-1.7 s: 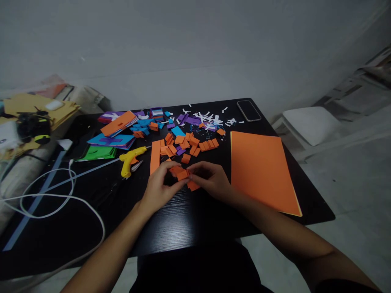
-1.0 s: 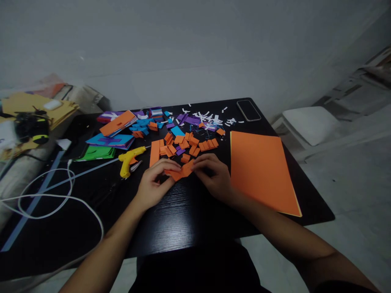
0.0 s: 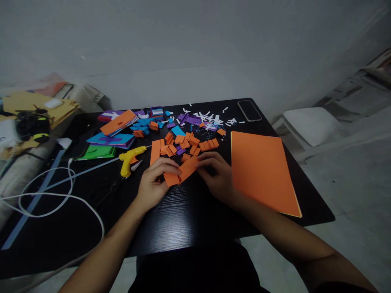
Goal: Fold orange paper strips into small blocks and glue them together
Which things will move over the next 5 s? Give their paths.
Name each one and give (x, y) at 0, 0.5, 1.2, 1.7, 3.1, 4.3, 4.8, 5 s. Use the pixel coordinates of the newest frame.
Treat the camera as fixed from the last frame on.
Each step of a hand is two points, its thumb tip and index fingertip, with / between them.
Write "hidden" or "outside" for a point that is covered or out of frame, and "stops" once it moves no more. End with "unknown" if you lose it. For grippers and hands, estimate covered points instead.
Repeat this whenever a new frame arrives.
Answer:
left hand: (179, 175)/(181, 175) (178, 174)/(182, 173) (177, 176)/(182, 175) (179, 171)/(179, 172) (179, 171)/(176, 169) (181, 173)/(179, 169) (182, 173)/(177, 169) (183, 174)/(177, 167)
right hand: (198, 165)/(197, 168) (198, 165)/(197, 168) (198, 167)/(196, 167) (196, 168)/(196, 169) (194, 164)/(195, 161) (189, 172)/(192, 167) (187, 176)/(194, 170) (188, 174)/(191, 171)

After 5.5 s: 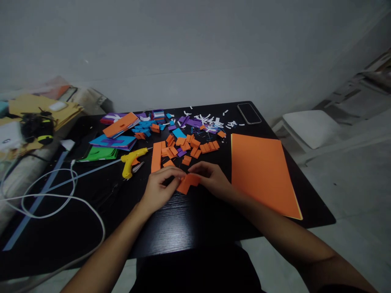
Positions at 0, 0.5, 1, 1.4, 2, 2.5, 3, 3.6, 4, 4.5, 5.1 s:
creased orange paper strip: (188, 181) (186, 192) (186, 191) (187, 190) (189, 186) (190, 194) (191, 182) (192, 182) (193, 181) (186, 174) (189, 179)
left hand: (180, 176)/(186, 177) (185, 179)/(185, 182) (184, 177)/(184, 180) (184, 176)/(184, 179) (186, 175)/(186, 181) (185, 181)/(184, 185) (183, 177)/(185, 170) (184, 180)/(187, 174) (185, 179)/(187, 178) (181, 173)/(180, 175) (187, 176)/(180, 173)
right hand: (189, 176)/(189, 172) (186, 181)/(189, 174) (190, 179)/(191, 173) (190, 177)/(191, 177) (188, 178)/(188, 180) (187, 183)/(189, 186) (191, 173)/(192, 176) (189, 173)/(189, 177) (188, 173)/(189, 178) (187, 177)/(187, 173) (190, 174)/(193, 173)

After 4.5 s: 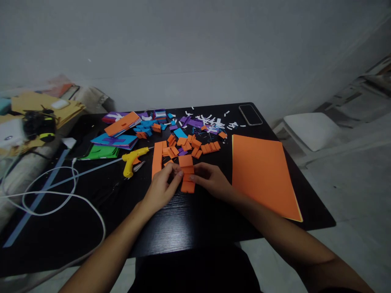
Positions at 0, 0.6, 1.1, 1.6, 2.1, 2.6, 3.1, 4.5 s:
creased orange paper strip: (187, 174) (190, 179) (188, 179) (188, 178) (188, 179) (188, 179) (188, 184) (190, 183)

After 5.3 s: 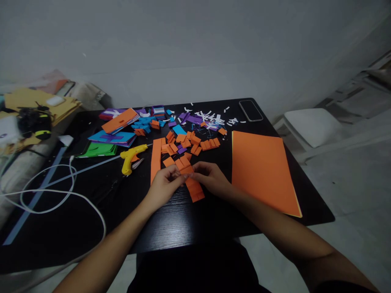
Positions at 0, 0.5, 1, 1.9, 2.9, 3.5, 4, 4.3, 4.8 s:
left hand: (189, 174)/(182, 181) (189, 175)/(181, 180) (189, 173)/(181, 179) (190, 173)/(186, 174) (186, 171)/(183, 174) (185, 171)/(183, 170) (185, 171)/(181, 169) (184, 171)/(181, 170) (179, 173)/(184, 172)

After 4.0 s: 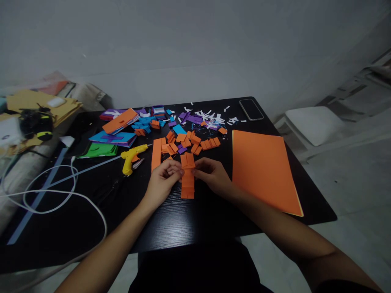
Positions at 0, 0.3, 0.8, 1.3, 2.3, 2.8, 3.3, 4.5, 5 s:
right hand: (191, 172)/(193, 169) (192, 171)/(192, 168) (189, 171)/(189, 171) (190, 172)/(188, 171) (189, 177)/(189, 171) (190, 176)/(187, 171) (190, 176)/(186, 174) stops

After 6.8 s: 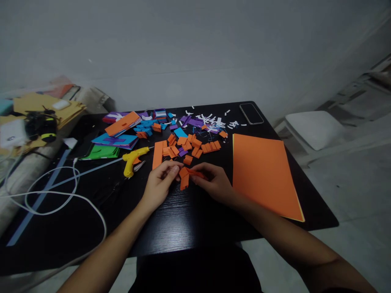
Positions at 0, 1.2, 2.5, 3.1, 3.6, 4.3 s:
left hand: (180, 167)/(183, 166) (185, 178)/(186, 170) (179, 173)/(176, 175) (182, 176)/(185, 175) (176, 170)/(181, 166) (183, 175)/(187, 174)
right hand: (191, 178)/(189, 172) (192, 175)/(191, 174) (196, 165)/(202, 159) (190, 178)/(192, 173) (191, 176)/(192, 169) (191, 174)/(190, 173)

